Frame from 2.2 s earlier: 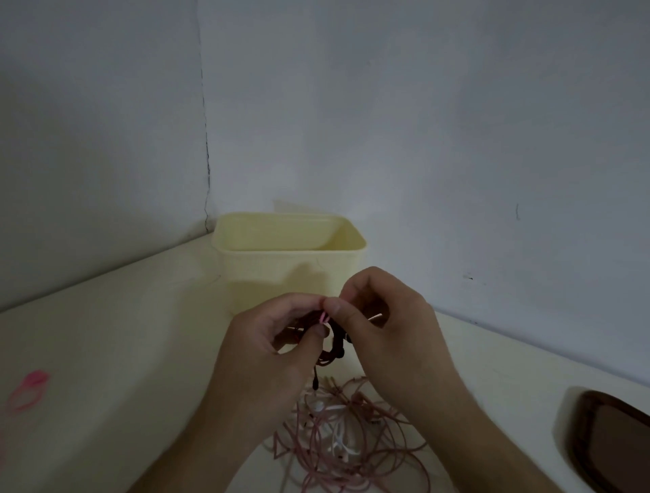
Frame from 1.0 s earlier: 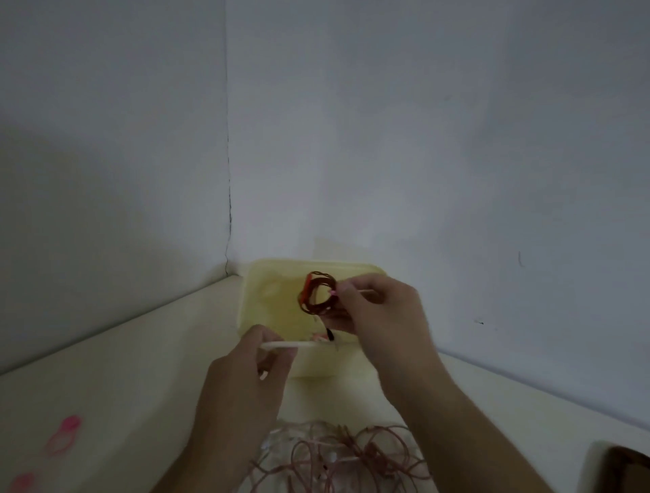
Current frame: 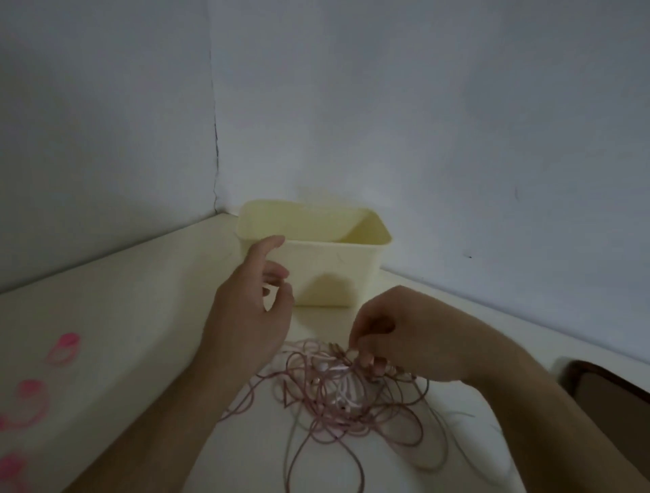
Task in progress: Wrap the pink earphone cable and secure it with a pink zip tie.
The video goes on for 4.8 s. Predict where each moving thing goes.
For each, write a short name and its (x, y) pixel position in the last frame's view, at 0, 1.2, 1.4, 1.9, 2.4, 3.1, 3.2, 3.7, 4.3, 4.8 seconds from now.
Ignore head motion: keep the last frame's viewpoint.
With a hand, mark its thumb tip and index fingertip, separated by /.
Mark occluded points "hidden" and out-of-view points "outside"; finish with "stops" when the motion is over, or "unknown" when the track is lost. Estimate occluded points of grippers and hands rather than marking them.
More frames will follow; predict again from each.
tangled dark pink cable: (345, 396) (399, 287) (400, 294) (409, 294) (421, 304) (385, 376) stops
white earphones: (345, 388) (363, 343) (354, 344) (351, 344) (313, 329) (336, 320) (333, 319) (280, 381) (363, 263) (357, 289)
pale pink earphones: hidden (358, 393) (357, 393) (347, 389) (330, 369) (333, 364) (341, 358) (322, 359) (322, 366) (322, 366)
left hand: (287, 283)/(288, 241) (338, 363)/(350, 364) (336, 351)/(342, 343) (339, 333)/(340, 340) (291, 302)/(291, 319) (321, 292)/(322, 294) (317, 291)/(321, 286) (299, 278)/(304, 279) (258, 277)/(262, 280) (333, 288)/(338, 309)
right hand: (366, 346)/(358, 359) (410, 250)/(397, 260) (407, 260)/(392, 271) (424, 256)/(407, 265) (436, 270)/(422, 281) (358, 295)/(331, 306) (345, 297)/(331, 306) (348, 323)/(320, 313) (386, 240)/(366, 257) (360, 257)/(351, 269)

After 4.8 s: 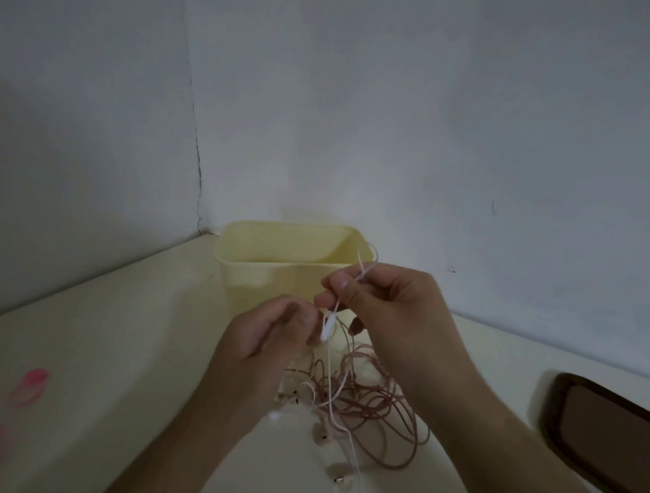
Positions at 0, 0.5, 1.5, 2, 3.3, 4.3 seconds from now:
white earphones: (333, 315) (299, 313) (386, 205) (353, 259) (332, 274) (389, 233)
left hand: (310, 313)/(317, 334) (307, 315)/(312, 325) (232, 286)/(234, 288) (320, 337)/(318, 344) (290, 312)/(288, 339) (258, 289)/(264, 325)
right hand: (338, 280)/(329, 292) (319, 336)/(311, 332) (441, 232)/(421, 199) (405, 234)/(395, 222) (366, 267)/(350, 268) (461, 230)/(461, 235)

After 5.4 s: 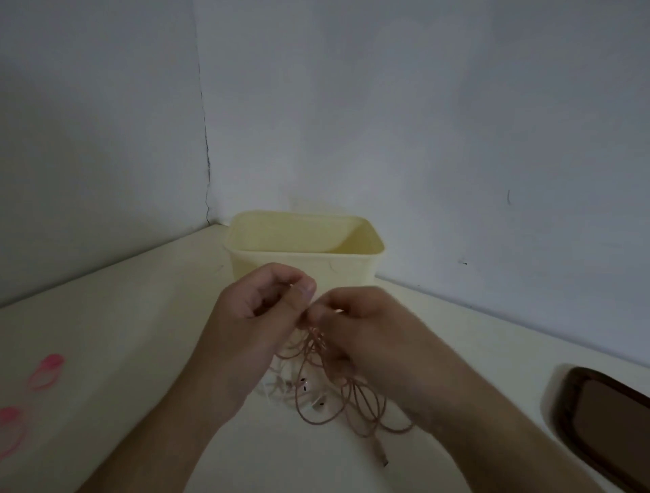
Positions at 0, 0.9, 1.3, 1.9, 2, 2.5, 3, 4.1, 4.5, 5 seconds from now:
white earphones: (308, 310) (315, 343) (330, 317) (336, 290) (335, 295) (333, 303) (307, 287) (319, 309) (319, 319) (321, 291)
left hand: (310, 286)/(313, 297) (302, 292)/(310, 296) (320, 307)/(322, 325) (303, 288)/(310, 313) (319, 300)/(319, 325) (335, 333)/(348, 320) (309, 307)/(322, 284) (321, 316)/(340, 308) (334, 322)/(339, 310) (320, 309)/(337, 293)
right hand: (315, 317)/(307, 334) (397, 340)/(393, 360) (342, 304)/(337, 333) (355, 326)/(335, 272) (321, 336)/(296, 292) (356, 281)/(355, 310) (317, 330)/(326, 352) (321, 310)/(327, 319) (338, 295)/(348, 313) (318, 314)/(327, 327)

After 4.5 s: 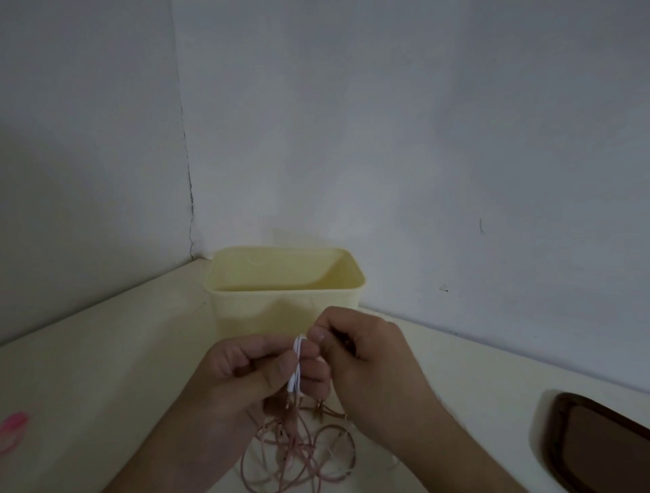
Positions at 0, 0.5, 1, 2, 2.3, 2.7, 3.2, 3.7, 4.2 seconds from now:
white earphones: (296, 364) (298, 334) (284, 334) (289, 350) (274, 326) (301, 349) (307, 353) (260, 332) (303, 369)
left hand: (307, 372)/(316, 353) (298, 352)/(314, 335) (279, 343)/(303, 320) (290, 360)/(308, 337) (272, 335)/(285, 307) (296, 351)/(312, 353) (304, 357)/(309, 374) (257, 311)/(292, 296) (313, 354)/(322, 357)
right hand: (316, 336)/(327, 355) (295, 359)/(304, 372) (311, 349)/(320, 373) (315, 341)/(320, 370) (308, 371)/(291, 388) (320, 341)/(318, 367) (336, 328)/(348, 345) (285, 371)/(307, 398) (308, 346)/(326, 367)

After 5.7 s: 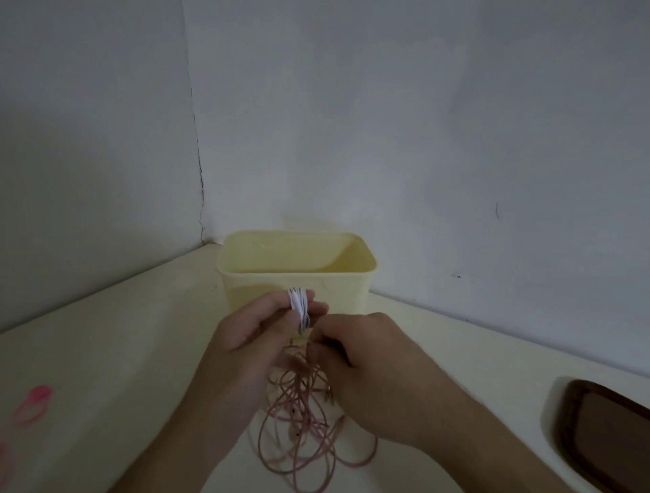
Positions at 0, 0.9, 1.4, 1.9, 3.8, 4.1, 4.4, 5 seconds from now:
white earphones: (300, 308) (313, 331) (308, 340) (315, 338) hidden (254, 333) (320, 314) (321, 335)
pink cable tie: (34, 404) (34, 404) (34, 404) (34, 404) outside (214, 308) (353, 299) (341, 322)
left hand: (294, 313)/(316, 303) (303, 326)/(313, 355) (308, 315)/(309, 349) (308, 323)/(318, 324) unknown
right hand: (314, 344)/(321, 363) (308, 348)/(310, 332) (306, 354)/(313, 340) (318, 331)/(329, 336) (15, 366)/(20, 354) (221, 304)/(225, 296) (350, 311)/(357, 301) (345, 324)/(340, 320)

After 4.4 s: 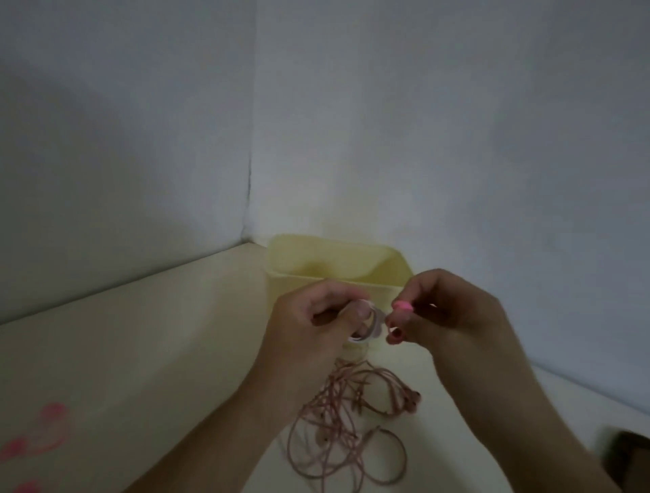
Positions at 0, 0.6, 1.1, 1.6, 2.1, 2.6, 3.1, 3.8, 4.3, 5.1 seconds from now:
white earphones: (364, 323) (361, 344) (369, 356) (366, 358) (357, 345) (354, 349) (370, 356) (386, 341) (359, 343) (379, 359)
pink cable tie: (400, 313) (385, 333) (381, 329) (385, 321) (380, 323) (367, 340) (374, 333) (384, 323) (384, 328) (384, 335)
left hand: (363, 310)/(365, 302) (358, 333)/(363, 325) (368, 338)/(374, 324) (370, 334)/(373, 328) (354, 325)/(357, 317) (357, 326)/(363, 322) (371, 343)/(379, 334) (374, 339)/(380, 334) (352, 332)/(357, 322) (378, 345)/(378, 336)
right hand: (394, 324)/(403, 315) (385, 336)/(382, 332) (380, 331)/(372, 327) (402, 311)/(386, 313) (388, 318)/(385, 324) (361, 343)/(378, 354) (374, 338)/(367, 345) (375, 335)/(391, 336) (373, 335)/(372, 324) (379, 334)/(385, 344)

